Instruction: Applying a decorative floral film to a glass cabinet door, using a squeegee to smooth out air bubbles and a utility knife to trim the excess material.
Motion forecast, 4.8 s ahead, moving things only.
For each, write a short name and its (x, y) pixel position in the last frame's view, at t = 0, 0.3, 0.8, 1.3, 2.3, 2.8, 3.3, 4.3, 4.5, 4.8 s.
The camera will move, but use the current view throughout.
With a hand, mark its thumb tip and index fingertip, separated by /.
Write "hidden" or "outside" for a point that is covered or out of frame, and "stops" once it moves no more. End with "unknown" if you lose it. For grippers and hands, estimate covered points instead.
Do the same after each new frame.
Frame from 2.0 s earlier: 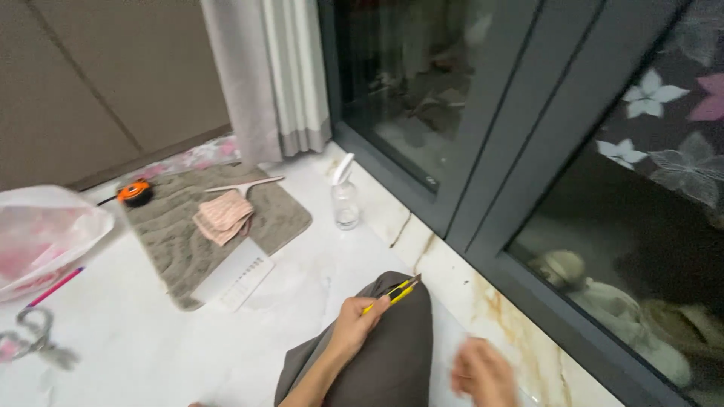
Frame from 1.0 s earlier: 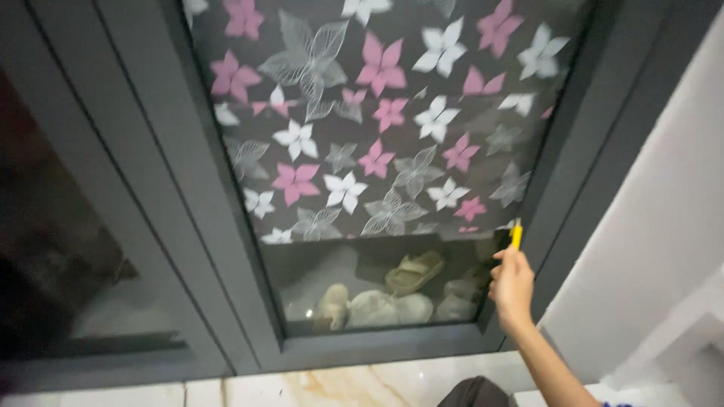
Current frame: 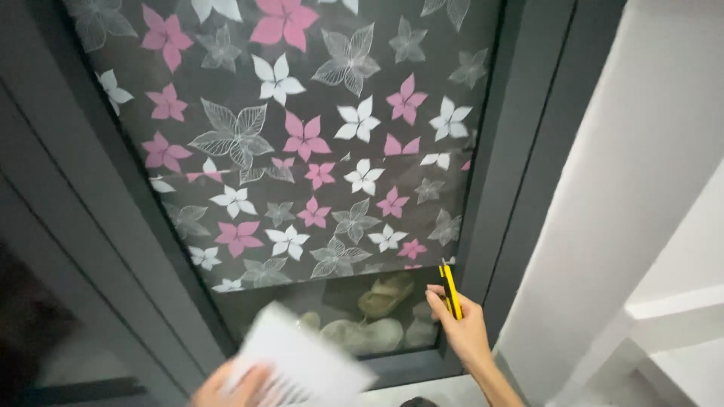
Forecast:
yellow utility knife: (450, 291) (445, 301) (441, 268) (437, 242) (433, 227) (433, 227) (436, 232) (442, 229) (439, 223) (437, 221)
white slotted scraper card: (296, 364) (390, 305) (403, 232) (421, 225) (423, 222) stops
left hand: (285, 358)/(280, 349) (368, 298)/(367, 292) (393, 248)/(391, 248) (412, 248)/(411, 242) (417, 252)/(413, 246) (413, 250)/(412, 244) stops
right hand: (433, 298)/(428, 295) (423, 313)/(423, 321) (448, 286)/(448, 264) (438, 258)/(440, 237) (431, 243)/(436, 223) (432, 244)/(434, 225) (442, 247)/(438, 230) (453, 240)/(447, 223) (447, 235)/(445, 217) (443, 235)/(440, 216)

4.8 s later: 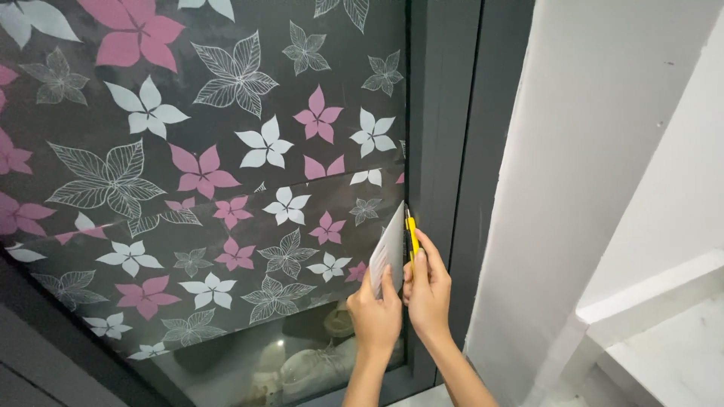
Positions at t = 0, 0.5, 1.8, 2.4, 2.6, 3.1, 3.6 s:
yellow utility knife: (413, 239) (412, 238) (409, 257) (407, 275) (406, 277) (406, 300) (404, 307)
right hand: (421, 256)/(416, 232) (419, 258)/(415, 234) (412, 278)/(411, 256) (412, 297)/(410, 276) (411, 299)/(410, 277) (410, 320)/(407, 300) (409, 327)/(407, 308)

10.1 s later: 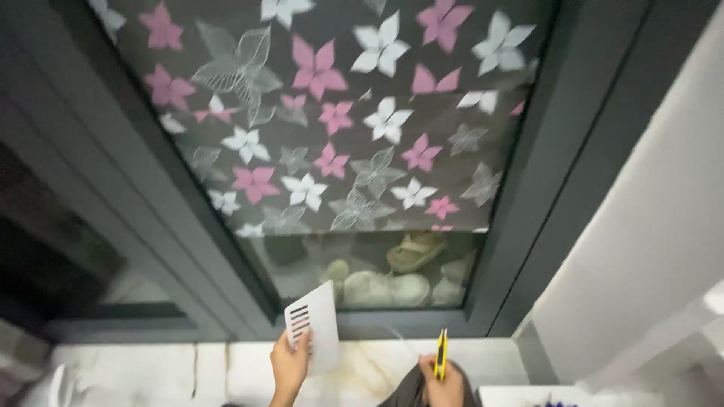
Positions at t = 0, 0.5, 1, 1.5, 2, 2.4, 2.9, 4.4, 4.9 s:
yellow utility knife: (441, 355) (422, 341) (314, 372) outside outside outside outside outside hidden
white slotted scraper card: (313, 326) (296, 371) (296, 371) (296, 371) (296, 371) (296, 371) (296, 371) hidden hidden
clear spray bottle with white head: (70, 392) (70, 392) (70, 392) (70, 392) (70, 392) (70, 392) (70, 392) (70, 392) outside
thin sliver of film: (398, 337) (382, 335) hidden hidden hidden hidden hidden hidden hidden
left hand: (307, 334)/(305, 335) (288, 380)/(250, 374) (285, 388)/(295, 381) outside outside outside outside unknown
right hand: (421, 363)/(424, 367) (405, 354)/(403, 358) (296, 390)/(296, 396) (217, 384)/(205, 400) outside outside outside outside/(66, 381) outside/(18, 400)

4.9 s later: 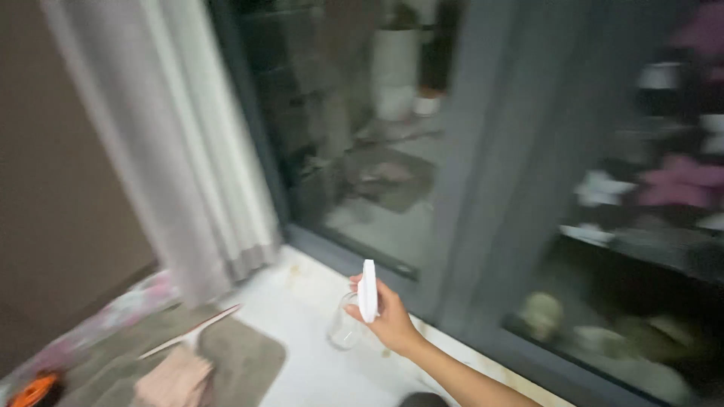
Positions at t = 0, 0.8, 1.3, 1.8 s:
clear spray bottle with white head: (353, 310) outside outside outside
floral film sheet: (662, 192) (662, 192) (662, 192) (667, 237)
right hand: (351, 311)/(356, 281) outside outside outside

